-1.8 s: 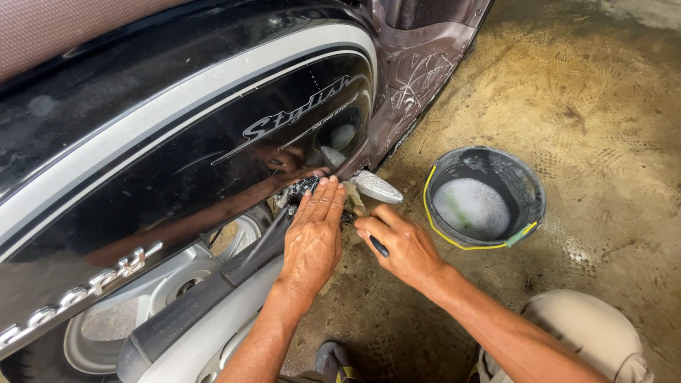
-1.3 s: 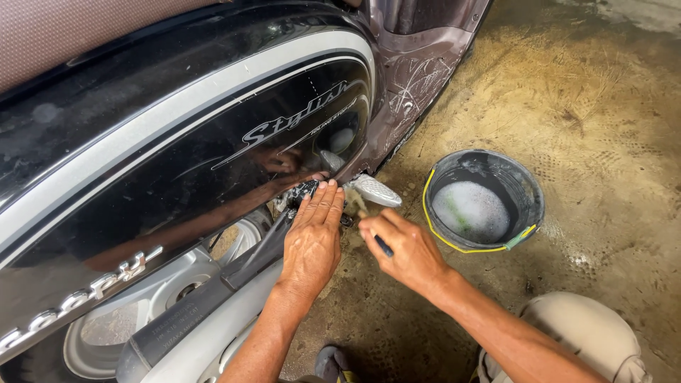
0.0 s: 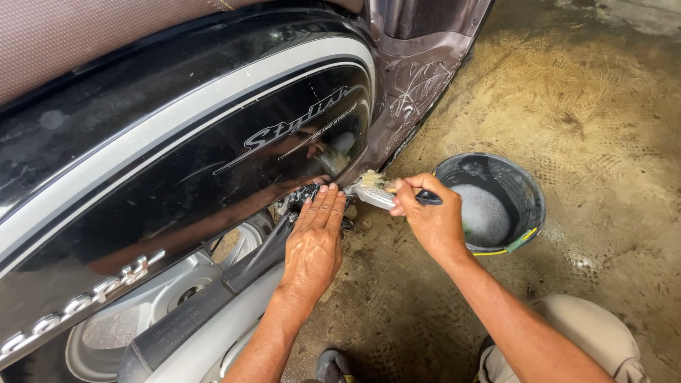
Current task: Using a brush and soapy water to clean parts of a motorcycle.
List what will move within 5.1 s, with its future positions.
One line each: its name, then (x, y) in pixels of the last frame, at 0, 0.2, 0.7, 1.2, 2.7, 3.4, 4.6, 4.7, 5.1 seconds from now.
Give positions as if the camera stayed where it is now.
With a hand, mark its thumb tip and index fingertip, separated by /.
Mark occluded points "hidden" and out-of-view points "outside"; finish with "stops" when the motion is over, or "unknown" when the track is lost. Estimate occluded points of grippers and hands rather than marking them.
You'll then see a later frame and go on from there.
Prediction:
black-handled paintbrush: (400, 190) (392, 194) (386, 199) (410, 177) (435, 193) (386, 214) (401, 197) (395, 194) (404, 181)
right hand: (396, 183)/(396, 184) (392, 186)/(392, 189) (385, 194)/(384, 194) (408, 166)/(408, 178) (436, 181)/(438, 199) (387, 221)/(384, 219) (401, 191)/(399, 199) (392, 189)/(393, 195) (399, 181)/(397, 188)

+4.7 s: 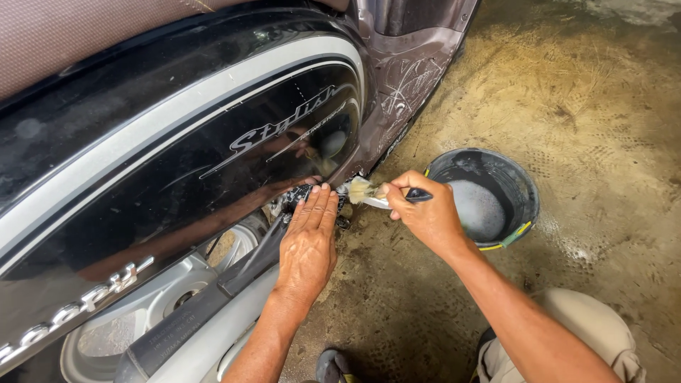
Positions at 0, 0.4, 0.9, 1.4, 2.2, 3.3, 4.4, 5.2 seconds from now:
black-handled paintbrush: (388, 194) (398, 181) (385, 196) (387, 191) (398, 183) (379, 200) (374, 219) (356, 224)
right hand: (386, 188)/(387, 195) (392, 180)/(390, 187) (382, 192)/(386, 200) (387, 189)/(389, 193) (396, 181)/(397, 186) (376, 203)/(379, 210) (373, 217)/(375, 220) (356, 235)/(351, 236)

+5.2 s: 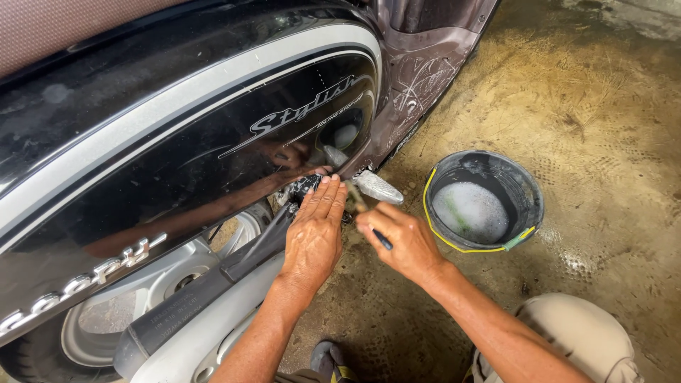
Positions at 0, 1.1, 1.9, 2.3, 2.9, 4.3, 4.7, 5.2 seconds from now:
black-handled paintbrush: (367, 215) (370, 217) (361, 220) (363, 218) (371, 215) (369, 218) (375, 208) (403, 184)
right hand: (367, 226)/(362, 226) (370, 232)/(369, 233) (364, 233)/(357, 235) (366, 232)/(360, 230) (369, 227)/(364, 228) (369, 231)/(363, 230) (376, 221)/(369, 216) (401, 190)/(396, 183)

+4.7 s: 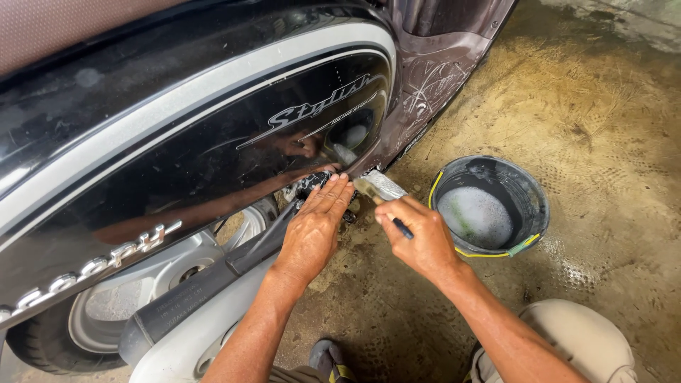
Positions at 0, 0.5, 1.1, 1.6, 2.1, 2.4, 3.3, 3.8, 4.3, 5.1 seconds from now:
black-handled paintbrush: (383, 205) (412, 182) (406, 182) (412, 176) (422, 170) (424, 174) (417, 167) (407, 186) (413, 184) (404, 193)
left hand: (332, 214)/(351, 183) (337, 212)/(354, 181) (336, 212)/(348, 178) (351, 210)/(347, 178) (351, 211)/(343, 178) (359, 213)/(348, 181) (370, 222)/(365, 187) (372, 223)/(367, 188) (375, 226)/(369, 189) (375, 227)/(375, 192)
right hand: (384, 218)/(377, 213) (410, 188)/(405, 181) (407, 185)/(405, 182) (415, 166)/(409, 177) (422, 167)/(415, 172) (423, 171)/(417, 176) (416, 171)/(415, 165) (407, 182)/(402, 176) (407, 183)/(403, 182) (404, 191)/(405, 204)

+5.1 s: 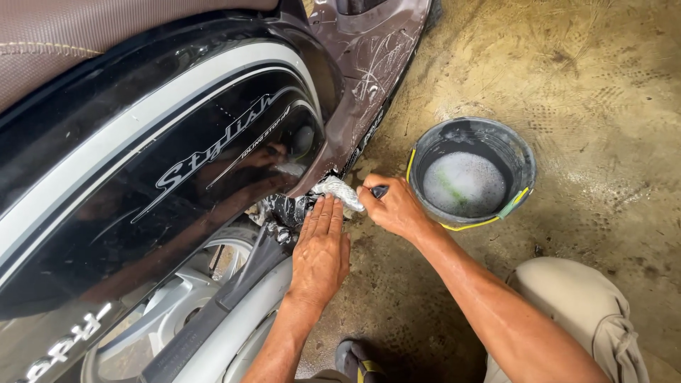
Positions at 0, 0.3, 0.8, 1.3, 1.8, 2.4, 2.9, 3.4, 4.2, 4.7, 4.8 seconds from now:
black-handled paintbrush: (364, 195) (321, 222) (365, 188) (368, 186) (358, 184) (351, 200) (349, 197) (353, 194) (351, 199) stops
silver folding footpeg: (339, 193) (320, 191) (310, 200) stops
left hand: (346, 236)/(337, 200) (313, 238)/(303, 195) (305, 220)/(300, 198) (298, 217)/(296, 198) (292, 219)/(299, 195) (305, 221)/(300, 197) (306, 222)/(302, 199) (303, 223)/(302, 199) (299, 220)/(302, 201) stops
right hand: (364, 193)/(368, 207) (317, 225)/(312, 226) (364, 187)/(362, 193) (367, 187)/(363, 186) (354, 194)/(349, 185) (352, 211)/(340, 195) (353, 217)/(340, 203) (353, 209)/(338, 197) (352, 213)/(339, 204) (345, 212)/(332, 203) (346, 210)/(333, 202)

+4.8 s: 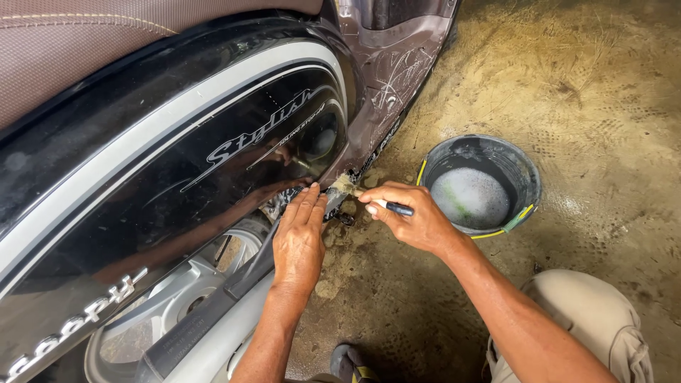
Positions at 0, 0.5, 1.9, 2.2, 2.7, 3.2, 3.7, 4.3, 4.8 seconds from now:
black-handled paintbrush: (371, 199) (380, 185) (376, 196) (378, 196) (391, 189) (373, 211) (353, 239) (355, 230) (355, 234)
right hand: (371, 209)/(359, 199) (379, 198)/(369, 189) (376, 213)/(364, 206) (378, 209)/(367, 202) (388, 199)/(382, 194) (375, 221)/(366, 217) (356, 242)/(346, 239) (360, 234)/(351, 231) (351, 236)/(342, 232)

